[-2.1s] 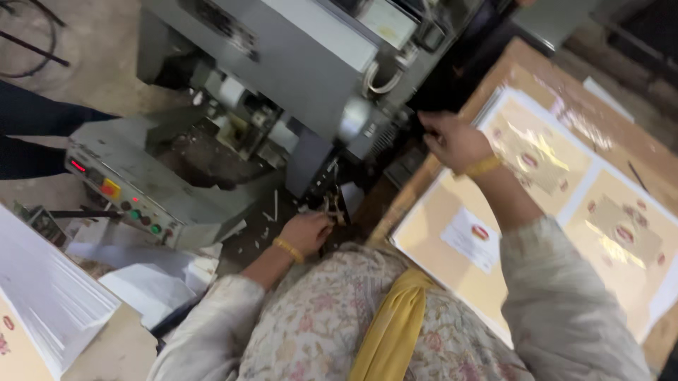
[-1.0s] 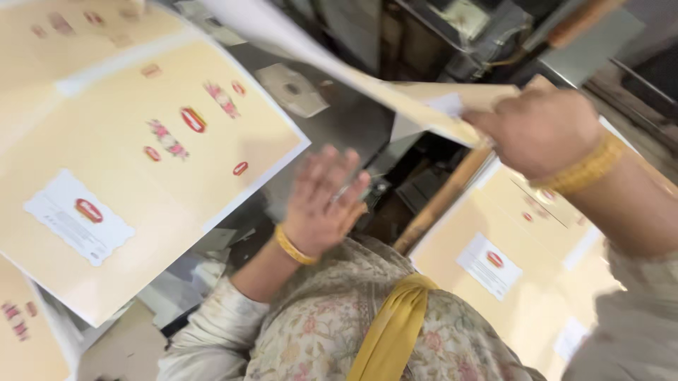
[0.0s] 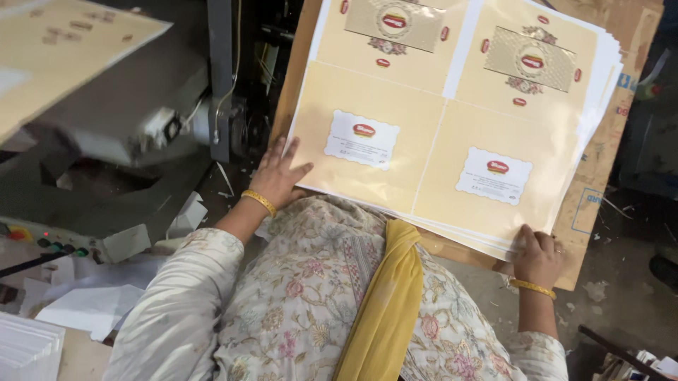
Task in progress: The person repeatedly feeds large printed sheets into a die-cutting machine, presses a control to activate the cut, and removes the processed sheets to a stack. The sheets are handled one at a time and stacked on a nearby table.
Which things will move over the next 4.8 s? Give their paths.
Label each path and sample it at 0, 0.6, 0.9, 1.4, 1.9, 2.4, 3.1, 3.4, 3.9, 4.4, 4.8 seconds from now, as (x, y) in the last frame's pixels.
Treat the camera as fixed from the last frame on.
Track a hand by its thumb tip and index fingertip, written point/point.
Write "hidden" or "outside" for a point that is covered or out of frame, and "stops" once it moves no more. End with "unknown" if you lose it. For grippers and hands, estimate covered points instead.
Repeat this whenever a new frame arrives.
cream printed packaging sheet: (450, 104) (421, 76) (421, 76) (421, 76) (421, 76) (421, 76) hidden hidden hidden hidden hidden
cream printed packaging sheet: (53, 58) outside outside outside outside (587, 20) (461, 77) (445, 67) stops
left hand: (304, 191)/(309, 166) (278, 182)/(273, 153) (225, 214)/(218, 202) (211, 219)/(207, 208) (103, 79)/outside (334, 120)/(343, 111) (315, 164)/(315, 139) (259, 158)/(259, 145) (187, 226)/(187, 219) (171, 171)/(162, 155) (98, 52)/(34, 3)
right hand: (525, 246)/(526, 232) (314, 35)/(301, 18) unknown

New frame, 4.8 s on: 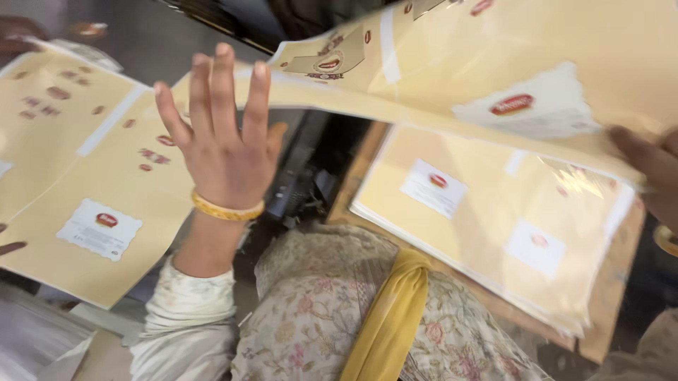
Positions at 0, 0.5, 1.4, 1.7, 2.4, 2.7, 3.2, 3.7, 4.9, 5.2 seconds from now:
cream printed packaging sheet: (424, 79) (521, 188) (563, 175) (563, 175) (563, 175) (563, 175) hidden hidden hidden hidden
cream printed packaging sheet: (79, 169) (79, 169) outside outside outside (445, 25) (610, 146) (534, 151) (524, 65) (524, 65)
left hand: (281, 118)/(270, 85) (368, 202)/(377, 196) (328, 215)/(332, 196) (276, 260)/(273, 252) (307, 200)/(303, 180) (343, 87)/(319, 40) (421, 185)/(427, 177) (385, 202)/(395, 178) (290, 222)/(289, 213) (336, 164)/(334, 139)
right hand: (614, 171)/(599, 147) (571, 311)/(570, 290) (389, 111)/(383, 75) outside outside (658, 112)/(635, 84) (626, 293)/(618, 282) (571, 286)/(571, 270) outside (410, 2)/outside

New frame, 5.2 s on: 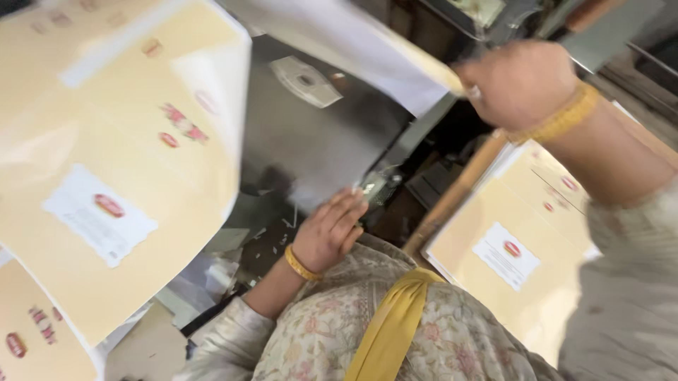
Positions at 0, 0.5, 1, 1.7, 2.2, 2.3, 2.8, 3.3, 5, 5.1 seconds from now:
cream printed packaging sheet: (360, 48) (665, 261) (612, 264) (659, 178) (659, 178) (659, 178) (659, 178) (659, 178) hidden hidden
cream printed packaging sheet: (111, 138) (111, 138) (111, 138) (111, 138) (111, 138) outside (579, 51) outside outside outside
cream printed packaging sheet: hidden hidden hidden hidden hidden hidden hidden (333, 170) hidden outside
left hand: (359, 229)/(363, 204) (442, 221)/(454, 217) (404, 248)/(421, 229) (386, 246)/(392, 223) (320, 288)/(318, 277) (319, 284)/(317, 274) (452, 216)/(462, 184) (498, 227)/(510, 225) (332, 282)/(329, 267) (334, 279)/(332, 265)
right hand: (481, 90)/(461, 78) outside outside (528, 167)/(526, 156) outside (413, 2)/outside (660, 129)/(627, 103) outside unknown

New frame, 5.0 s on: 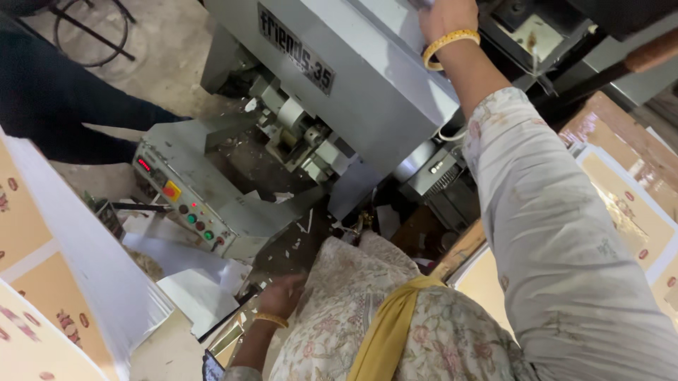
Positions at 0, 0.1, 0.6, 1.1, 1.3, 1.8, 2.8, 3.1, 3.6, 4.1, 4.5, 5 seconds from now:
cream printed packaging sheet: hidden (405, 14) (458, 105) outside (665, 315) (621, 306) (633, 206) (633, 206) (633, 206) hidden hidden hidden
cream printed packaging sheet: (32, 339) (32, 339) (32, 339) (32, 339) (32, 339) (162, 226) outside (386, 27) (632, 196) outside (664, 316) outside
cream printed packaging sheet: hidden hidden hidden hidden hidden hidden (55, 332) (55, 332) (55, 332) (55, 332) (55, 332) (145, 249)
left hand: (303, 288)/(302, 274) (304, 287)/(304, 273) (415, 237)/(425, 211) (490, 277)/(489, 273) (459, 278)/(463, 271) (423, 272)/(429, 261) (309, 282)/(307, 270) (318, 263)/(319, 253) (480, 219)/(506, 191) (478, 274)/(482, 273) (441, 280)/(456, 265) (393, 260)/(398, 242)

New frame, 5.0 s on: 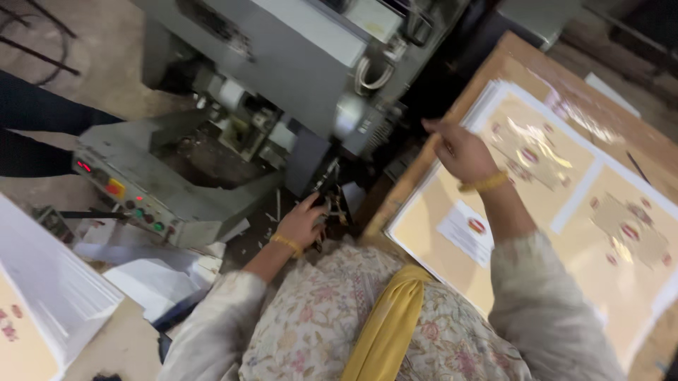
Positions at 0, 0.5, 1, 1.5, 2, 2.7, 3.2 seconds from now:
cream printed packaging sheet: (53, 242) (134, 130) outside (543, 178) (578, 225) stops
left hand: (322, 228)/(326, 211) (264, 263)/(265, 258) (293, 213)/(293, 197) (406, 193)/(418, 173) (395, 218)/(411, 211) (356, 230)/(359, 199) (261, 255)/(257, 245)

